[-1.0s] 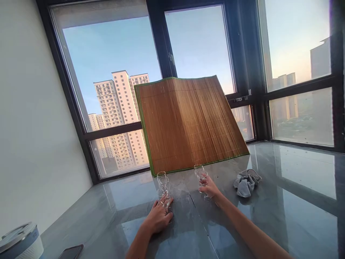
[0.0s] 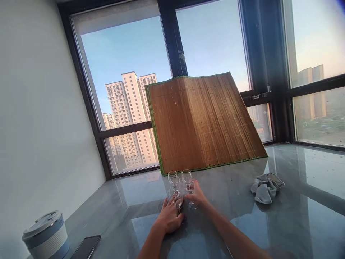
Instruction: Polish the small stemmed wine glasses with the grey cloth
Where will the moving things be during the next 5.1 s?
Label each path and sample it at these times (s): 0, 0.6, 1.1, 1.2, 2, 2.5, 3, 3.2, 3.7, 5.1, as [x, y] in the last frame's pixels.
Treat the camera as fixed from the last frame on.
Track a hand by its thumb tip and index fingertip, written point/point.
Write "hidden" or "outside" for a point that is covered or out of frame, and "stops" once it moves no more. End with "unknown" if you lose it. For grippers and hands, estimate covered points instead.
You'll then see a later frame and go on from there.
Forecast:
grey cloth: [266, 189] [266, 189] [266, 189] [266, 189] [266, 189] [269, 186] [257, 189] [254, 190] [241, 188] [231, 178]
small stemmed wine glass: [177, 201] [177, 201] [177, 201] [177, 201] [177, 201] [178, 206] [178, 208] [177, 205] [202, 213] [215, 197]
left hand: [183, 216]/[184, 198] [183, 216]/[183, 198] [182, 215]/[183, 199] [183, 216]/[184, 200] [181, 217]/[183, 201] [180, 217]/[180, 204] [181, 214]/[179, 208] [179, 206]/[177, 208] [203, 215]/[202, 222] [210, 203]/[207, 194]
right hand: [185, 195]/[187, 182] [186, 198]/[185, 191] [186, 199]/[187, 197] [184, 200]/[187, 194] [192, 203]/[194, 197] [253, 182]/[255, 169] [259, 187]/[252, 178] [256, 186]/[253, 174] [244, 190]/[236, 173] [228, 181]/[234, 166]

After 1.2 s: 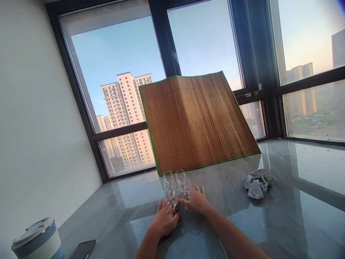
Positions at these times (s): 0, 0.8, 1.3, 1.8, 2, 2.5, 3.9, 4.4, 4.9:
grey cloth: [259, 184] [259, 184] [261, 182] [250, 185] [247, 186] [235, 184] [223, 176] [214, 186] [217, 201]
small stemmed wine glass: [173, 202] [173, 202] [173, 206] [173, 208] [172, 205] [196, 212] [209, 195] [207, 195] [212, 201]
left hand: [178, 215]/[180, 199] [177, 217]/[179, 200] [176, 216]/[176, 204] [177, 213]/[175, 208] [174, 206]/[172, 208] [197, 214]/[197, 220] [204, 202]/[202, 193] [199, 204]/[198, 193] [201, 207]/[201, 196]
right hand: [180, 199]/[183, 194] [188, 202]/[190, 196] [246, 178]/[247, 165] [252, 183]/[245, 175] [249, 183]/[246, 171] [238, 186]/[230, 170] [221, 179]/[226, 163] [214, 186]/[205, 172] [217, 204]/[202, 180]

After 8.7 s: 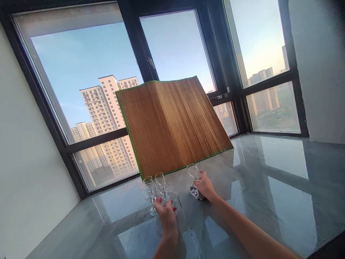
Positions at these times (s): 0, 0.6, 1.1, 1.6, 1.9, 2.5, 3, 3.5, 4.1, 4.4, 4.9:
grey cloth: [196, 191] [203, 203] [197, 201] [185, 194] [184, 190] [190, 196] [190, 188] [185, 191] [185, 189] [193, 181] [186, 186]
small stemmed wine glass: [164, 193] [165, 196] [169, 198] [173, 191] [181, 196] [179, 190] [181, 190] [180, 193] [179, 192] [175, 188] [183, 191]
left hand: [169, 198]/[159, 196] [172, 200]/[161, 195] [170, 196]/[168, 195] [173, 198]/[169, 193] [181, 202]/[180, 193] [177, 198]/[174, 190] [179, 199]/[177, 189] [177, 200]/[175, 190] [178, 197]/[176, 188] [173, 196]/[171, 190] [183, 197]/[180, 189]
right hand: [195, 180]/[199, 172] [200, 190]/[198, 188] [190, 192]/[191, 183] [188, 196]/[182, 179] [190, 190]/[182, 176] [190, 192]/[182, 180] [194, 184]/[190, 170] [193, 197]/[181, 179] [193, 193]/[185, 177] [202, 178]/[199, 167] [194, 185]/[187, 173]

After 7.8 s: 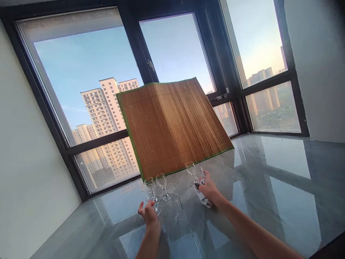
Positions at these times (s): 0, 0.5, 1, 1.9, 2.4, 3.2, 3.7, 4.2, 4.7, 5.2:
grey cloth: [203, 195] [202, 186] [201, 176] [189, 187] [182, 197] [181, 195] [184, 195] [187, 195] [184, 196] [183, 203]
small stemmed wine glass: [152, 199] [153, 195] [160, 195] [178, 199] [177, 197] [177, 197] [178, 200] [177, 195] [169, 196] [176, 194]
left hand: [151, 200]/[144, 200] [158, 199]/[152, 197] [165, 199]/[159, 193] [178, 209]/[179, 192] [174, 208]/[172, 192] [175, 207]/[174, 192] [174, 211]/[176, 194] [175, 208]/[175, 192] [171, 196]/[166, 189] [181, 202]/[179, 189]

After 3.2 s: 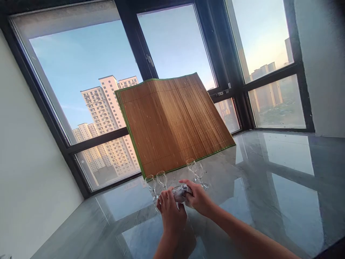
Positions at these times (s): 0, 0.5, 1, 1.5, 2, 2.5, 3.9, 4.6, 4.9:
grey cloth: [182, 193] [185, 193] [188, 193] [185, 194] [185, 200] [183, 190] [183, 192] [172, 191] [176, 184]
small stemmed wine glass: [178, 194] [179, 197] [178, 193] [170, 194] [177, 191] [179, 181] [181, 174] stops
small stemmed wine glass: [162, 181] [162, 181] [162, 181] [162, 181] [162, 181] [162, 181] [164, 184] [166, 193] [172, 193]
left hand: [176, 205]/[175, 190] [175, 208]/[177, 191] [176, 205]/[176, 190] [172, 194]/[167, 187] [182, 200]/[180, 187] [164, 192]/[163, 187] [170, 194]/[167, 188] [169, 195]/[165, 191] [172, 200]/[173, 193]

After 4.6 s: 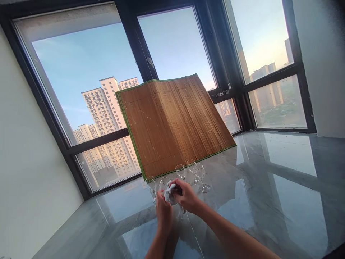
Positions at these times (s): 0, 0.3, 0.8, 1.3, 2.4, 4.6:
grey cloth: [172, 192] [176, 185] [179, 187] [181, 188] [176, 202] [178, 188]
small stemmed wine glass: [167, 194] [172, 194] [171, 193] [174, 193] [170, 198] hidden
left hand: [170, 196]/[166, 192] [172, 201]/[173, 194] [165, 199]/[166, 191] [168, 200]/[170, 191] [164, 202]/[168, 197] unknown
right hand: [173, 193]/[169, 189] [179, 186]/[174, 184] [176, 187]/[176, 186] [186, 185]/[183, 168] [177, 202]/[171, 184] [177, 189]/[174, 172]

